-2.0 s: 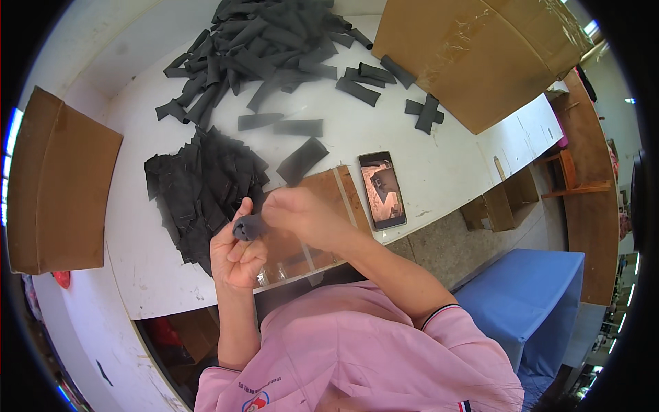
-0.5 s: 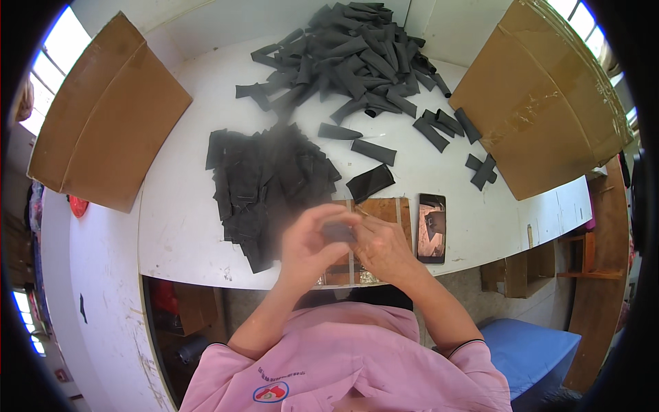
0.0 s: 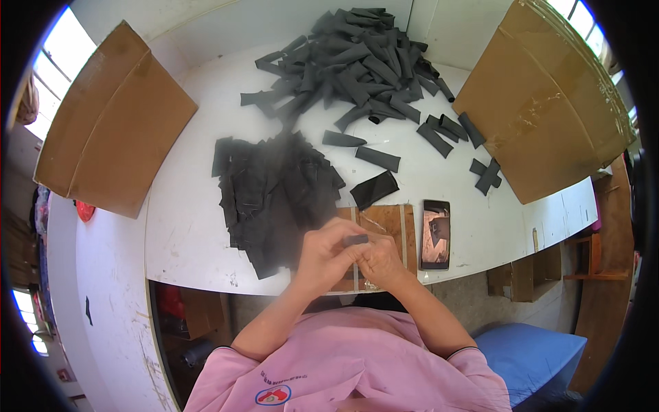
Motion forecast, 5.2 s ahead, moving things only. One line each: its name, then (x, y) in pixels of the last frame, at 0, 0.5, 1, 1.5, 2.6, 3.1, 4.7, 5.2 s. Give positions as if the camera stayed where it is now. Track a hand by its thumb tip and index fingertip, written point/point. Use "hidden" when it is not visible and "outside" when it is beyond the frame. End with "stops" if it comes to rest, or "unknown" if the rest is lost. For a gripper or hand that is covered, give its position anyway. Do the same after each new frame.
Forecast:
dark grey fabric sleeve: (355, 240) (358, 242) (336, 241) (342, 237) (421, 156) stops
dark grey fabric sleeve: hidden hidden hidden hidden hidden hidden (333, 249) (349, 267)
left hand: (363, 248)/(362, 241) (357, 247)/(366, 231) (314, 229)/(323, 227) (317, 220)/(324, 223) (330, 245)/(329, 246) (340, 258)/(329, 239) (334, 263)/(333, 254) (345, 271)/(345, 256)
right hand: (352, 252)/(351, 244) (355, 251)/(350, 236) (340, 248)/(356, 247) (343, 250)/(356, 251) (358, 268)/(361, 263) (369, 257)/(365, 258) (350, 266)/(351, 269) (359, 263)/(361, 263)

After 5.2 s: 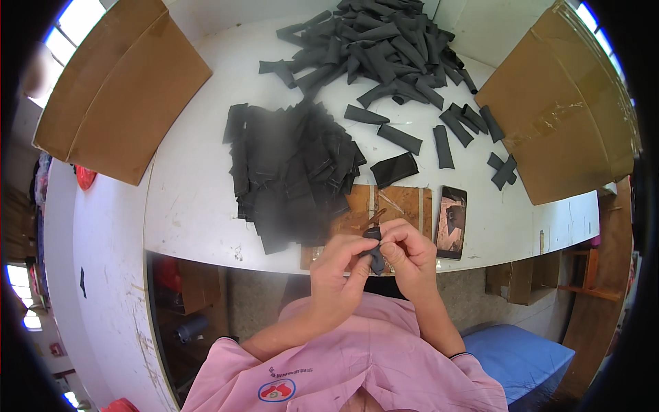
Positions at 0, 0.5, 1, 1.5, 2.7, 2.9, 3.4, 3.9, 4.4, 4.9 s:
dark grey fabric sleeve: (374, 250) (371, 207) (367, 210) (366, 214) (353, 220) (361, 223) (504, 126) (487, 147) stops
dark grey fabric sleeve: hidden hidden hidden hidden hidden hidden hidden (309, 229) (321, 261) (328, 250)
left hand: (367, 255)/(370, 239) (350, 206)/(372, 188) (346, 207)/(358, 192) (368, 221)/(368, 212) (347, 211)/(357, 207) (350, 211)/(358, 207) (265, 244)/(269, 223) (292, 227)/(290, 225) (319, 265)/(318, 263) (316, 244)/(317, 229)
right hand: (381, 247)/(384, 247) (387, 199)/(385, 213) (379, 203)/(379, 216) (378, 219)/(380, 209) (365, 233)/(381, 232) (362, 236)/(380, 234) (437, 192)/(415, 199) (325, 252)/(325, 234) (324, 271)/(326, 245) (339, 276)/(342, 262)

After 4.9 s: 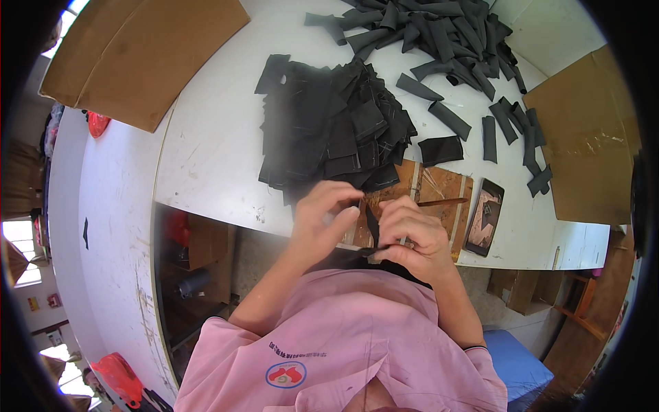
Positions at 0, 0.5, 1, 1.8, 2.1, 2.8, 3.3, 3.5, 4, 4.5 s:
dark grey fabric sleeve: (372, 227) (411, 281) (486, 288) (571, 290) (426, 253) (404, 255) (414, 215) (411, 218) (407, 234) (417, 242)
left hand: (356, 218)/(360, 201) (335, 196)/(347, 173) (345, 196)/(340, 169) (333, 171)/(331, 145) (331, 191)/(327, 154) (385, 238)/(385, 238) (395, 234)/(397, 229) (395, 227)/(391, 213) (391, 239)/(397, 215) (410, 255)/(408, 213)
right hand: (377, 257)/(386, 243) (440, 289)/(435, 284) (534, 275)/(525, 286) (571, 243)/(571, 254) (432, 240)/(436, 235) (400, 243)/(407, 232) (410, 238)/(417, 232) (417, 228)/(418, 222) (415, 228)/(410, 239) (426, 241)/(424, 244)

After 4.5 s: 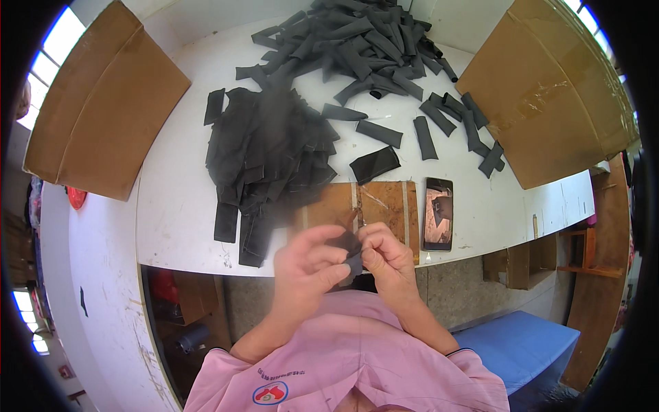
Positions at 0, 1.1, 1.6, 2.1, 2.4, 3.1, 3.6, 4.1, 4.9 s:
dark grey fabric sleeve: (350, 257) (347, 220) (352, 220) (328, 208) (347, 211) (365, 220) (333, 213) (339, 214) (417, 172)
left hand: (343, 271)/(335, 233) (322, 209)/(343, 195) (350, 224)/(349, 207) (324, 214)/(323, 209) (331, 214)/(329, 210) (363, 232)/(365, 222) (307, 210)/(322, 206) (323, 214)/(331, 209) (352, 246)/(336, 225)
right hand: (360, 254)/(360, 257) (360, 204)/(361, 215) (370, 216)/(369, 203) (366, 242)/(373, 225) (355, 230)/(367, 223) (354, 232)/(357, 228) (350, 231)/(363, 225) (345, 232)/(360, 229) (400, 191)/(405, 195)

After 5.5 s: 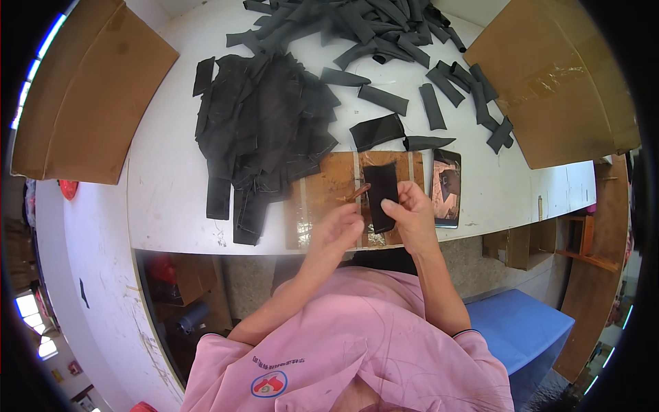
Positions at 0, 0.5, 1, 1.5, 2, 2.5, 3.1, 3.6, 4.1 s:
dark grey fabric sleeve: (427, 143) (406, 175) (382, 203) (382, 203) (382, 203) (382, 203) (382, 203) (382, 203) hidden
dark grey fabric sleeve: (382, 197) (396, 236) (365, 220) (335, 223) (322, 228) (314, 237) (312, 229) (317, 233) (350, 291)
left hand: (359, 225)/(355, 208) (345, 239)/(353, 230) (340, 233)/(329, 213) (334, 235)/(331, 226) (320, 235)/(324, 227) (324, 231)/(325, 227) (322, 220)/(319, 209) (322, 216)/(322, 201) (351, 225)/(350, 205)
right hand: (380, 204)/(389, 195) (375, 253)/(398, 202) (361, 227)/(371, 221) (363, 228)/(363, 219) (361, 223)/(362, 220) (341, 248)/(347, 229) (344, 220)/(345, 212) (348, 218)/(346, 223) (372, 215)/(371, 218)

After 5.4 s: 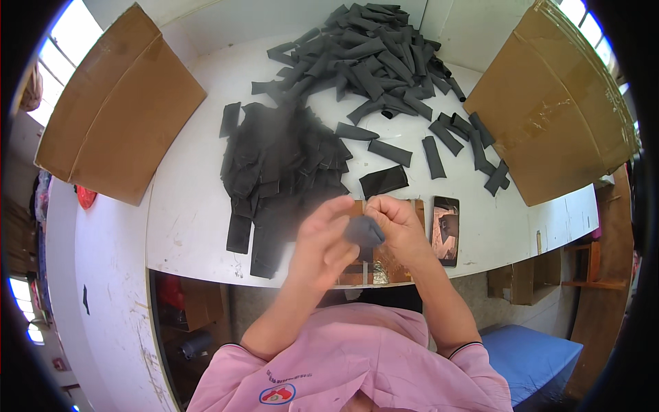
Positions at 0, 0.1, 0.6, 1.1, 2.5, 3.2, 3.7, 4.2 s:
dark grey fabric sleeve: hidden (374, 247) (359, 271) (348, 275) hidden hidden hidden (441, 200)
dark grey fabric sleeve: (364, 232) (347, 223) (360, 242) (363, 237) (359, 227) (361, 232) (352, 243) (479, 58)
left hand: (341, 226)/(345, 204) (332, 220)/(339, 198) (346, 237)/(346, 217) (357, 233)/(358, 225) (369, 234)/(374, 223) (345, 229)/(350, 220) (338, 227)/(339, 225) (262, 251)/(249, 242)
right hand: (365, 216)/(368, 229) (362, 210)/(365, 224) (361, 220)/(363, 231) (362, 247)/(378, 233) (360, 240)/(364, 231) (361, 242)/(372, 236) (357, 247)/(372, 248) (479, 80)/(483, 84)

